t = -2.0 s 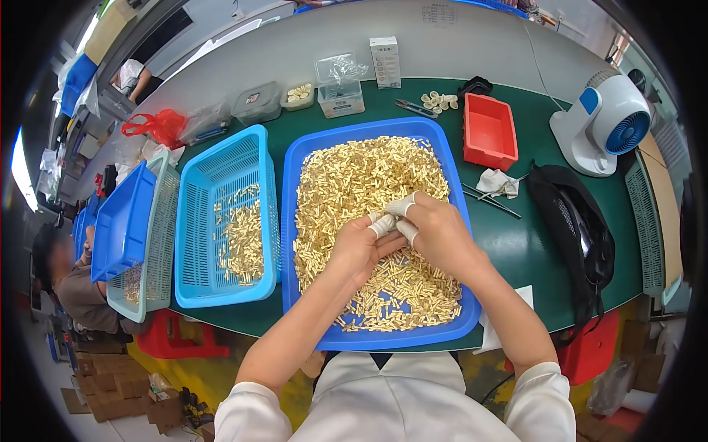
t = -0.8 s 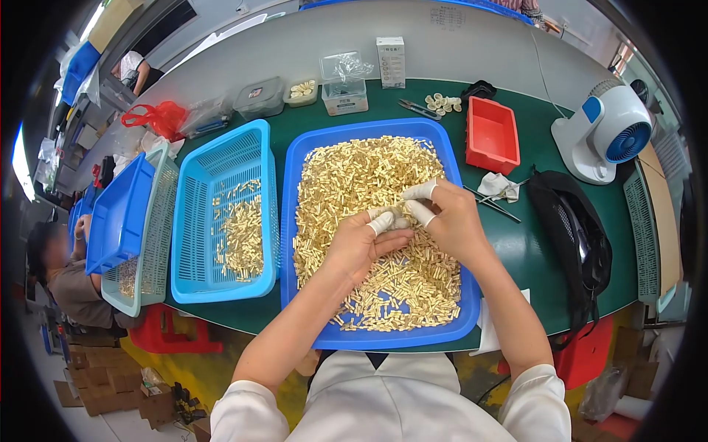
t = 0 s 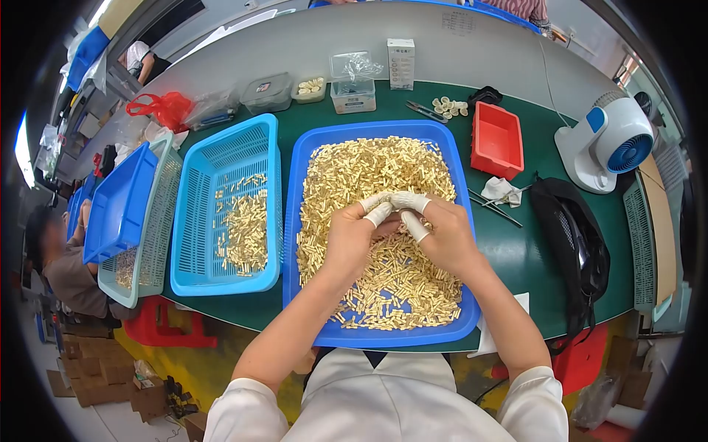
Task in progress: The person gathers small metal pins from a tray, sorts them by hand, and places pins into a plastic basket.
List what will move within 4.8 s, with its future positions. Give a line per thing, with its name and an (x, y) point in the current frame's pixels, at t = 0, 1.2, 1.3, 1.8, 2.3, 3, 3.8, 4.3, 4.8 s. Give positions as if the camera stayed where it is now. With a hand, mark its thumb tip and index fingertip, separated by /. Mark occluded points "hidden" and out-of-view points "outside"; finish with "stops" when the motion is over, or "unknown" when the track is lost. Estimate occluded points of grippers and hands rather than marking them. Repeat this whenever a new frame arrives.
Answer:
bunch of small brass pins: (394, 210) (408, 222) (408, 223) (405, 220) (389, 221) hidden hidden hidden hidden
left hand: (389, 208)/(395, 200) (402, 222)/(411, 219) (404, 225)/(413, 222) (401, 220)/(410, 219) (398, 221)/(409, 220) (407, 232)/(416, 224) (401, 225)/(410, 224) (404, 230)/(412, 227) (408, 236)/(414, 224)
right hand: (403, 219)/(399, 200) (418, 219)/(409, 196) (418, 219)/(409, 197) (412, 224)/(401, 191) (403, 234)/(390, 209) (402, 244)/(383, 220) (401, 234)/(392, 206) (404, 233)/(392, 209) (399, 242)/(386, 217)

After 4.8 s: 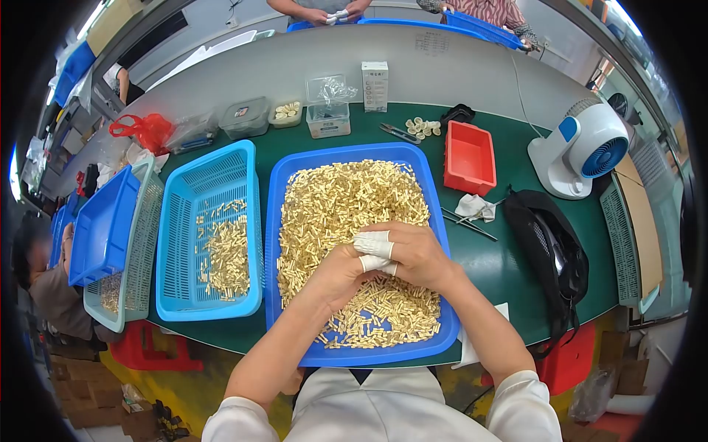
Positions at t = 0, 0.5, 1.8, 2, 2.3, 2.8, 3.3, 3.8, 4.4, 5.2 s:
bunch of small brass pins: hidden hidden (379, 262) (379, 263) (378, 263) (354, 268) hidden hidden hidden hidden
left hand: (384, 258)/(389, 247) (377, 251)/(383, 246) (382, 271)/(391, 256) (383, 272)/(392, 257) (384, 270)/(393, 257) (343, 277)/(364, 262) unknown
right hand: (375, 264)/(361, 242) (379, 258)/(368, 231) (379, 276)/(368, 241) (380, 276)/(368, 241) (380, 277)/(368, 239) (397, 247)/(388, 199) (387, 248)/(381, 205) (382, 249)/(371, 217) outside outside

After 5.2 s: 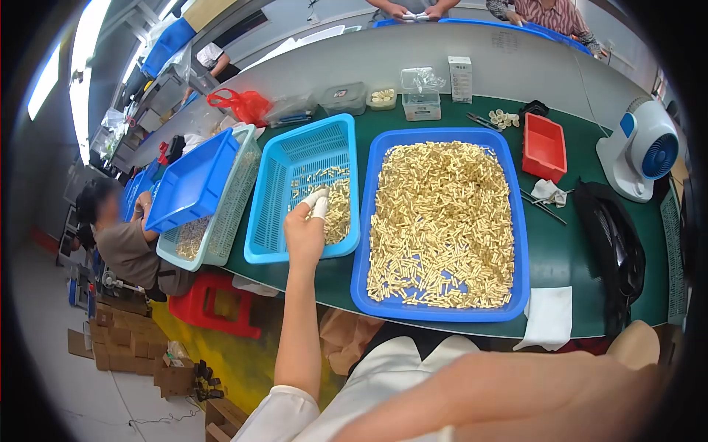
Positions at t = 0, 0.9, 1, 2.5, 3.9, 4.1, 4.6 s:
left hand: (322, 201)/(324, 192) (323, 200)/(324, 190) (323, 200)/(323, 190) (321, 202)/(321, 189) outside outside (165, 440)/(204, 440)
right hand: (409, 416)/(381, 380) (519, 288)/(495, 263) (516, 286)/(491, 258) (455, 151)/(431, 144) unknown

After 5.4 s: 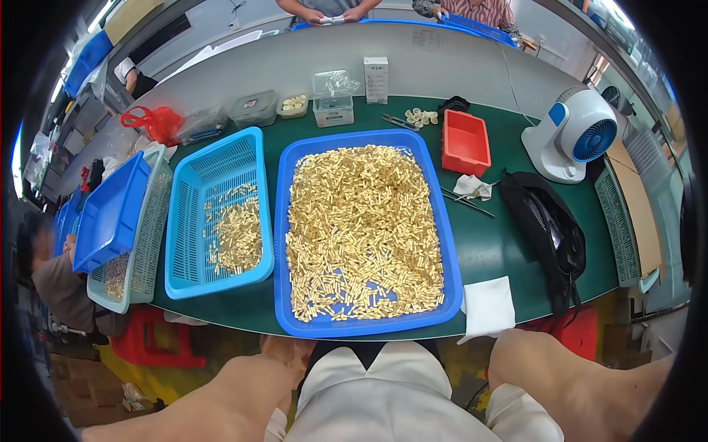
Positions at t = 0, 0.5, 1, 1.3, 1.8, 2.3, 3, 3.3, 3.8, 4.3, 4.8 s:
bunch of small brass pins: hidden hidden hidden hidden (384, 204) (385, 224) (387, 225) (384, 218) (383, 225) hidden hidden

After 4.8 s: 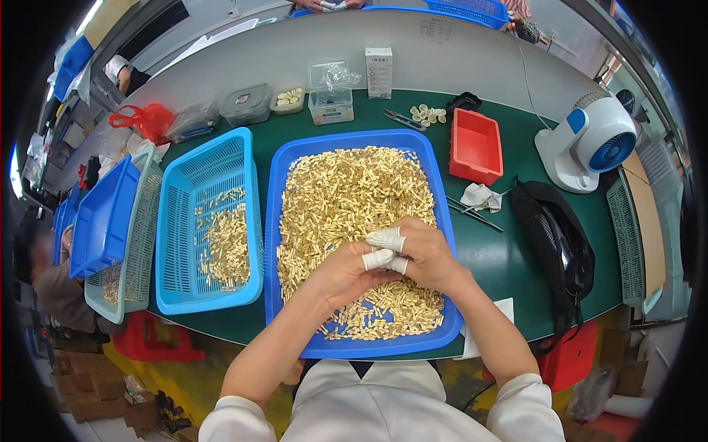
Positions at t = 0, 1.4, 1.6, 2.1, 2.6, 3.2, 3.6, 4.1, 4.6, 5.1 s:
bunch of small brass pins: hidden (387, 261) (388, 260) (342, 280) (339, 298) (344, 309) (321, 298) hidden hidden hidden
left hand: (386, 249)/(399, 250) (392, 270)/(400, 251) (393, 270)/(399, 251) (347, 284)/(352, 268) (347, 299)/(350, 281) (352, 315)/(361, 295) (308, 304)/(327, 284) (221, 254)/(212, 232) (350, 255)/(365, 225) (357, 238)/(369, 215)
right hand: (386, 260)/(372, 236) (397, 258)/(379, 233) (397, 258)/(379, 233) (394, 239)/(388, 206) (394, 237)/(385, 210) (395, 239)/(385, 214) (396, 239)/(385, 216) (404, 228)/(396, 209) (418, 214)/(413, 194) (412, 221)/(406, 204)

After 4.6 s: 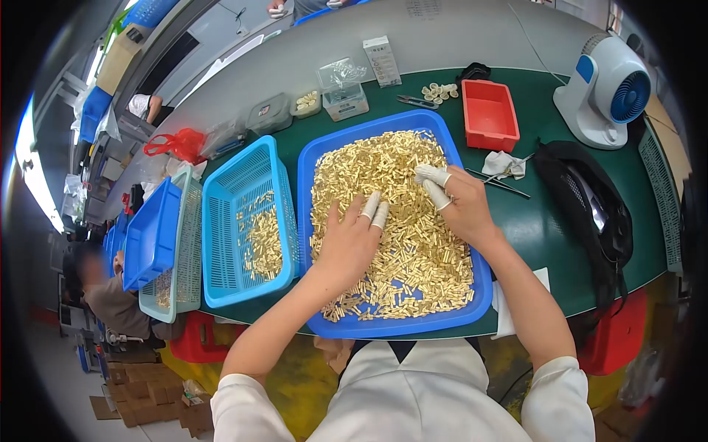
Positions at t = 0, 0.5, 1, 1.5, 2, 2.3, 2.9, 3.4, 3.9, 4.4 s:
bunch of small brass pins: hidden hidden (403, 209) (412, 222) (416, 229) (419, 234) (414, 224) (415, 225) (418, 228) hidden
left hand: (374, 236)/(384, 206) (380, 219)/(388, 196) (399, 214)/(410, 217) (406, 217)/(422, 220) (409, 222)/(427, 223) (414, 226)/(428, 229) (403, 218)/(421, 218) stops
right hand: (430, 187)/(421, 169) (424, 195)/(414, 179) (412, 215)/(398, 182) (409, 243)/(392, 198) (414, 243)/(391, 212) (415, 242)/(394, 218) (408, 240)/(394, 211) (407, 238)/(395, 212) (409, 239)/(391, 219) (406, 239)/(392, 218)

